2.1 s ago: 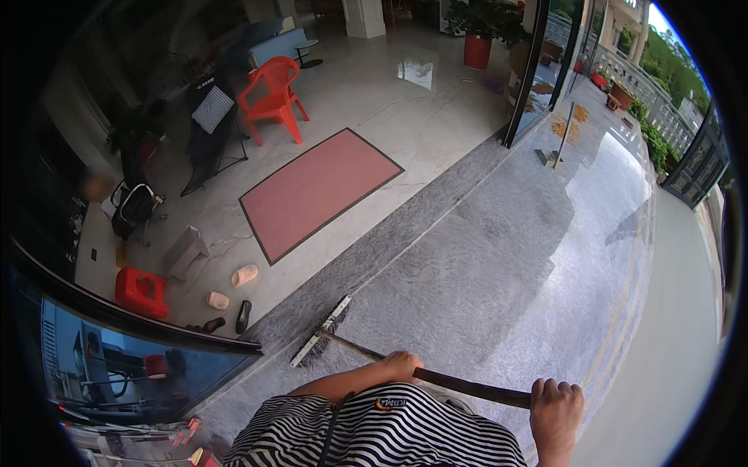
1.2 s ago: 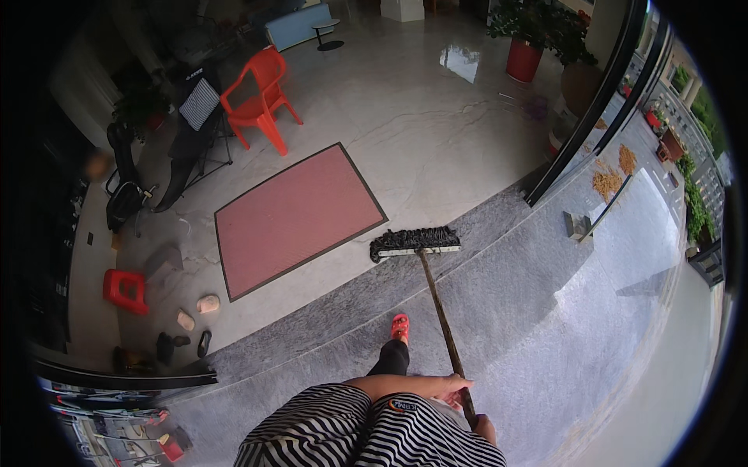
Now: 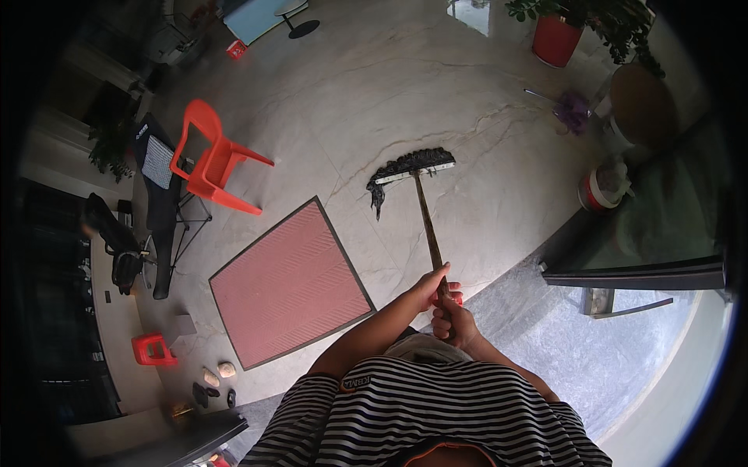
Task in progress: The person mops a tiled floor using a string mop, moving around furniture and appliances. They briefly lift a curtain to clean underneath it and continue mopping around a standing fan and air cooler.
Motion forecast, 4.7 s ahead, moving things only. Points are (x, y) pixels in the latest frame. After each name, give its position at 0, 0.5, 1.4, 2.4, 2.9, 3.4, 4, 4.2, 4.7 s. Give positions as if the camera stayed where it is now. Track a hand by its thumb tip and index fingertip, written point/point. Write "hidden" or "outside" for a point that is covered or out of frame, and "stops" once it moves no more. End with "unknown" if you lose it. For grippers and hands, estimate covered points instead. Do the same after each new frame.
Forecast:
black string mop with wooden handle: (427, 219) (425, 152) (401, 78) (380, 32) (374, 10) outside outside outside outside
left hand: (447, 260)/(451, 274) (465, 203)/(466, 219) (423, 120)/(427, 131) (403, 54)/(405, 61) (395, 25)/(396, 31) (379, 13)/(381, 17) outside/(376, 2) outside outside
right hand: (448, 293)/(439, 305) (464, 211)/(459, 224) (416, 118)/(411, 125) (394, 52)/(393, 52) (390, 22)/(387, 22) (375, 10)/(371, 10) outside outside outside

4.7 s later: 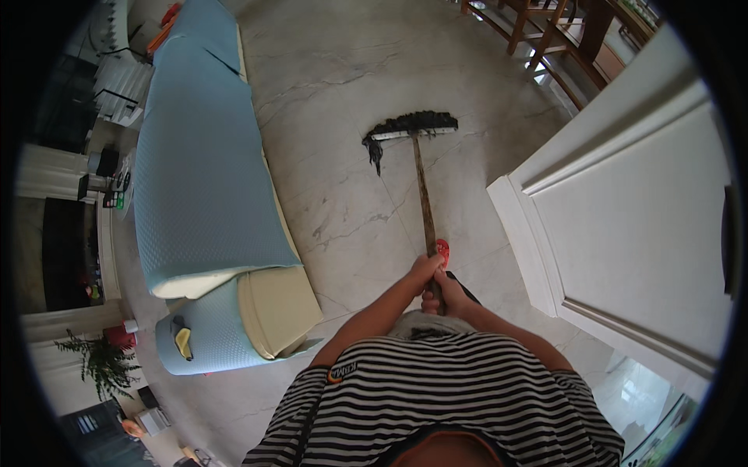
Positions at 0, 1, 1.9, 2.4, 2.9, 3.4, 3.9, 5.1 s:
black string mop with wooden handle: (422, 187) (399, 72) (384, 13) outside outside outside outside outside
left hand: (442, 257)/(442, 270) (425, 121)/(426, 133) (403, 39)/(400, 45) (391, 18)/(389, 22) outside/(387, 1) outside outside outside
right hand: (436, 269)/(429, 287) (417, 128)/(411, 136) (395, 36)/(389, 37) (383, 18)/(377, 19) outside outside outside outside

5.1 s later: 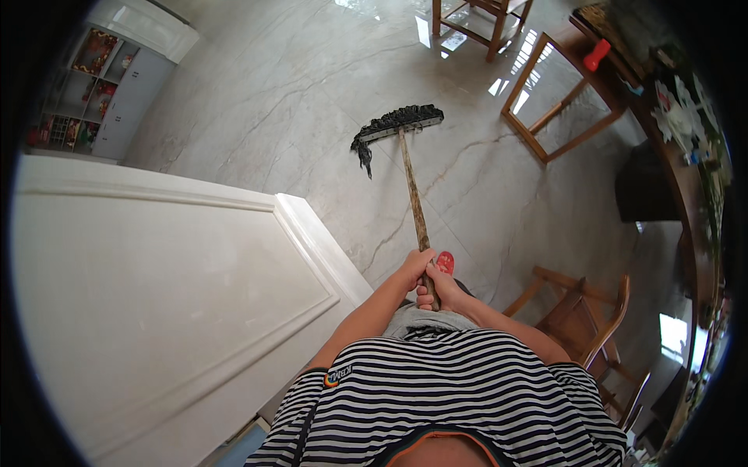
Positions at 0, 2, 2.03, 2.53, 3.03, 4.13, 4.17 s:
black string mop with wooden handle: (411, 182) (350, 3) (350, 2) outside outside outside (290, 1)
left hand: (436, 251)/(437, 265) (379, 20)/(385, 32) (377, 18)/(384, 31) (347, 28)/(350, 35) (358, 3)/(356, 3) (323, 7)/(320, 6) (317, 13)/(313, 12)
right hand: (427, 265)/(423, 282) (373, 16)/(367, 19) (373, 14)/(366, 16) (356, 4)/(353, 8) outside outside outside

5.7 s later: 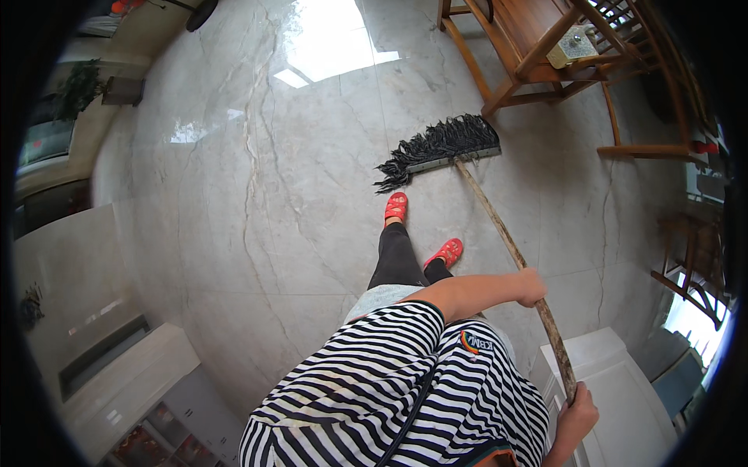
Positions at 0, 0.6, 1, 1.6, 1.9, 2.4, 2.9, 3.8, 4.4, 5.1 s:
black string mop with wooden handle: (491, 212) (421, 148) (338, 175) (527, 220) (627, 268) (647, 272) (675, 250) (687, 257) (686, 205) (673, 183)
wooden armchair with curved back: (532, 33) (532, 33) (532, 33) (532, 33) (532, 33) (532, 33) (532, 33) (532, 33) (532, 33) (620, 23)
left hand: (529, 303)/(528, 298) (479, 173)/(477, 168) (373, 193)/(366, 185) (526, 253)/(523, 246) (612, 308)/(612, 305) (626, 319)/(626, 316) (655, 286)/(657, 280) (642, 157)/(634, 150) (640, 53)/(624, 49) (607, 12)/(606, 17)
right hand: (572, 402)/(581, 387) (596, 208)/(591, 198) (431, 213)/(434, 208) (610, 314)/(613, 307) (645, 359)/(647, 353) (646, 380)/(649, 372) (695, 336)/(700, 332) (721, 320)/(721, 315) unknown

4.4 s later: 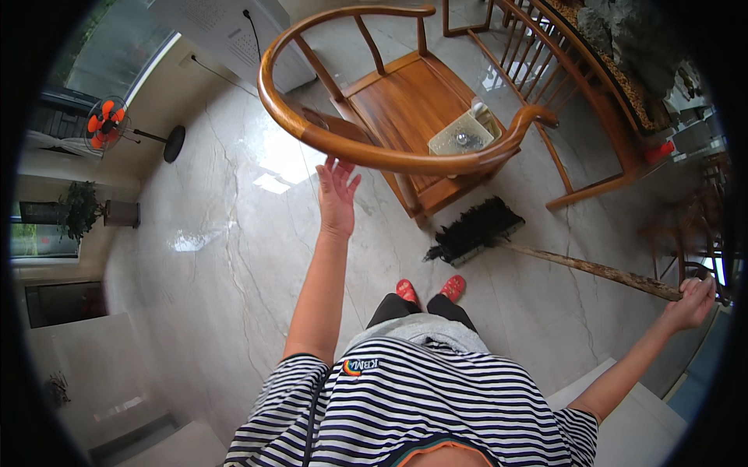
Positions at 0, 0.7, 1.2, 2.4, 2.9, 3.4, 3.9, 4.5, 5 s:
black string mop with wooden handle: (561, 259) (515, 250) (520, 195) (536, 199) (510, 231) (436, 251) (434, 215) (413, 169) (374, 147)
wooden armchair with curved back: (397, 111) (383, 106) (350, 125) (296, 143) stops
left hand: (316, 167)/(337, 153) (298, 130)/(296, 140) (247, 150)/(244, 158) (169, 211)/(160, 213) (442, 241)/(454, 220) (436, 347)/(441, 342) (463, 300)/(470, 293) (448, 225)/(452, 215) (393, 186)/(394, 180)
right hand: (709, 280)/(707, 271) (667, 315)/(668, 307) (669, 150)/(667, 150) (682, 224)/(679, 222) (614, 319)/(620, 306) (453, 430)/(462, 416) (501, 379)/(511, 364) (498, 268)/(505, 248) (445, 209)/(451, 197)

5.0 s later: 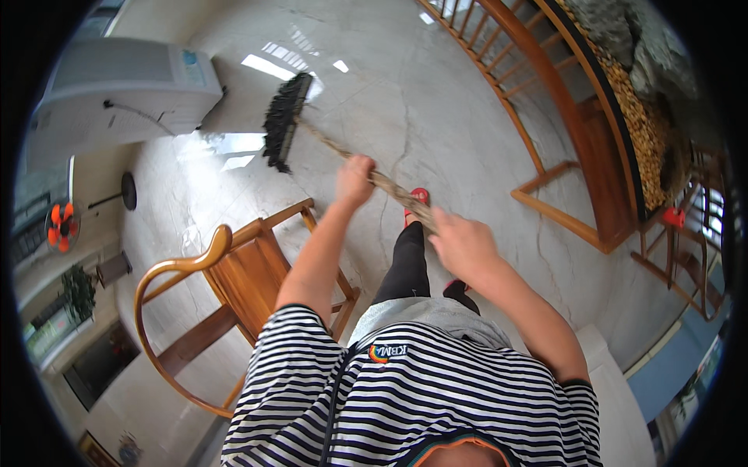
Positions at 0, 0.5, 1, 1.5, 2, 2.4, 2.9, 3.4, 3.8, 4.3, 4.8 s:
black string mop with wooden handle: (339, 151) (382, 172) (487, 219) (493, 212) (498, 178) (449, 128) (309, 147) (425, 175) (490, 218) (487, 177) (422, 129)
left hand: (372, 176)/(372, 169) (432, 233)/(428, 225) (492, 300)/(491, 294) (507, 304)/(504, 299) (547, 260)/(544, 255) (513, 172)/(511, 167) (336, 170)/(337, 167) (463, 246)/(461, 241) (500, 296)/(499, 293) (514, 258)/(514, 254) (484, 166)/(484, 163)
right hand: (436, 238)/(442, 223) (522, 340)/(533, 311) (503, 422)/(523, 402) (515, 419)/(535, 398) (597, 375)/(610, 346) (619, 263)/(616, 224) (417, 212)/(411, 192) (521, 354)/(532, 330) (516, 398)/(529, 381) (538, 364)/(552, 340) (585, 246)/(574, 212)

